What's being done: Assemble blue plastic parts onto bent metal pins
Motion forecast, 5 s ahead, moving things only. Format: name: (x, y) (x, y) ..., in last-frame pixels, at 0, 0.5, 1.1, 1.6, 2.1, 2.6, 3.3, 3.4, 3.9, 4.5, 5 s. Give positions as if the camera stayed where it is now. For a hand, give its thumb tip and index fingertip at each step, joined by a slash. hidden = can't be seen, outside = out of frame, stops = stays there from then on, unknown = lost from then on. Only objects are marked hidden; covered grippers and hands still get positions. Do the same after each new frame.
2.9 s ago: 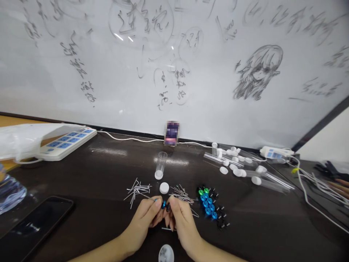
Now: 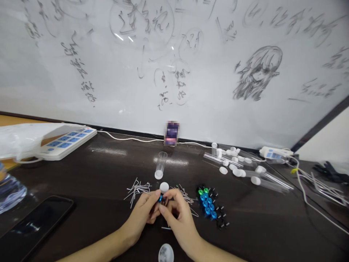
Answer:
right hand: (162, 204)/(164, 200) (167, 198)/(165, 206) (171, 195)/(167, 208) (174, 195)/(164, 196) (175, 194)/(163, 198) (175, 194)/(162, 194) stops

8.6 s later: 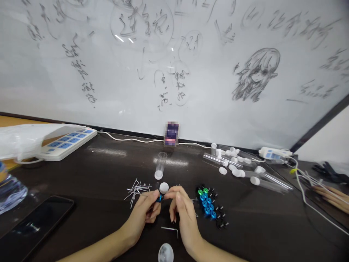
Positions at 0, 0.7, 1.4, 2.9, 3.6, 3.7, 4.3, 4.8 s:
blue plastic part on metal pin: (160, 197) (159, 196) (160, 197) (166, 202) stops
left hand: (159, 189)/(154, 209) (157, 189)/(154, 208) (157, 188)/(154, 208) (165, 194)/(156, 212) (166, 195)/(159, 207) (165, 194)/(157, 208) (163, 193)/(157, 209) (167, 201)/(167, 214)
right hand: (177, 194)/(164, 197) (177, 194)/(164, 194) (178, 194)/(164, 196) (168, 196)/(168, 212) (165, 200)/(165, 212) (165, 201)/(163, 213) (162, 205)/(161, 201) (169, 198)/(169, 217)

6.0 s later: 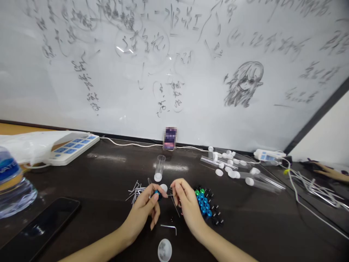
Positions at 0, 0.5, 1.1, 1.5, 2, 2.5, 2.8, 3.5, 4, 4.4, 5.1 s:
blue plastic part on metal pin: (156, 193) (167, 181) (165, 154) (162, 163) (159, 175) stops
short bent metal pin: hidden hidden hidden hidden hidden hidden hidden (151, 186) (162, 164) hidden hidden
left hand: (161, 192)/(165, 195) (172, 174)/(177, 182) (167, 164)/(164, 153) (165, 163)/(163, 154) (163, 162)/(165, 161) (162, 161)/(163, 163) (165, 163)/(163, 167) (163, 169)/(168, 160) (164, 175)/(170, 165) (165, 177)/(170, 168) (164, 169)/(160, 161)
right hand: (177, 182)/(171, 189) (177, 156)/(171, 161) (179, 141)/(171, 143) (166, 153)/(161, 160) (158, 159)/(160, 167) (149, 182)/(151, 185) (147, 198)/(144, 193) (160, 184)/(154, 188) (171, 161)/(167, 166) (174, 166)/(168, 169) (163, 192)/(162, 185)

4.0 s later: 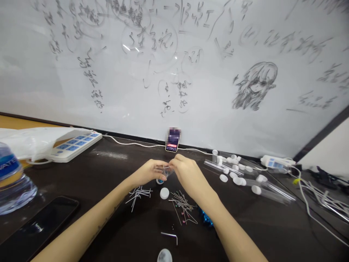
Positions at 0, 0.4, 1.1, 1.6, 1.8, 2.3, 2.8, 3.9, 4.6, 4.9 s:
blue plastic part on metal pin: (160, 180) (160, 180) (160, 180) (162, 184) (162, 184) (162, 184) (161, 182) (133, 162) hidden hidden
clear plastic tube: (161, 174) (161, 175) (161, 171) (165, 176) (165, 177) (165, 177) (162, 176) (132, 157) stops
white tube cap: (164, 193) (164, 193) (163, 194) (171, 161) (171, 164) (171, 165) (165, 161) (132, 143) (133, 146) (132, 147)
clear plastic tube: hidden hidden hidden hidden hidden hidden (215, 169) (214, 165) (172, 167) (172, 167)
left hand: (167, 180)/(174, 169) (167, 181)/(173, 172) (167, 173)/(163, 164) (173, 175)/(173, 167) (174, 176)/(176, 169) (173, 175)/(176, 168) (169, 170)/(172, 165) (138, 149)/(133, 143) (139, 151)/(132, 145) (139, 152)/(132, 147)
right hand: (175, 165)/(170, 170) (177, 170)/(171, 173) (165, 197)/(163, 189) (175, 163)/(168, 156) (173, 165)/(165, 160) (174, 164)/(166, 161) (169, 163)/(161, 156) (211, 164)/(212, 160) (174, 170)/(171, 165) (172, 173)/(170, 169)

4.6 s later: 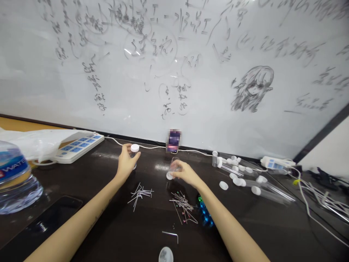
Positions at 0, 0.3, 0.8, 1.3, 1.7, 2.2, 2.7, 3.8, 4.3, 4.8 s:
blue plastic part: hidden hidden hidden hidden hidden (177, 230) (162, 217) (162, 222) (164, 225) (164, 229)
long thin metal pin: hidden hidden hidden hidden hidden hidden hidden (182, 213) (184, 209) (174, 212)
left hand: (140, 152)/(133, 146) (140, 153)/(134, 148) (139, 149)/(124, 140) unknown
right hand: (175, 171)/(171, 166) (172, 173)/(170, 170) (197, 188)/(198, 188) (209, 207)/(208, 210) (216, 223)/(217, 225) (184, 231)/(184, 231) (171, 224)/(172, 221) (188, 209)/(189, 218) (191, 209)/(192, 218) (175, 213)/(175, 217)

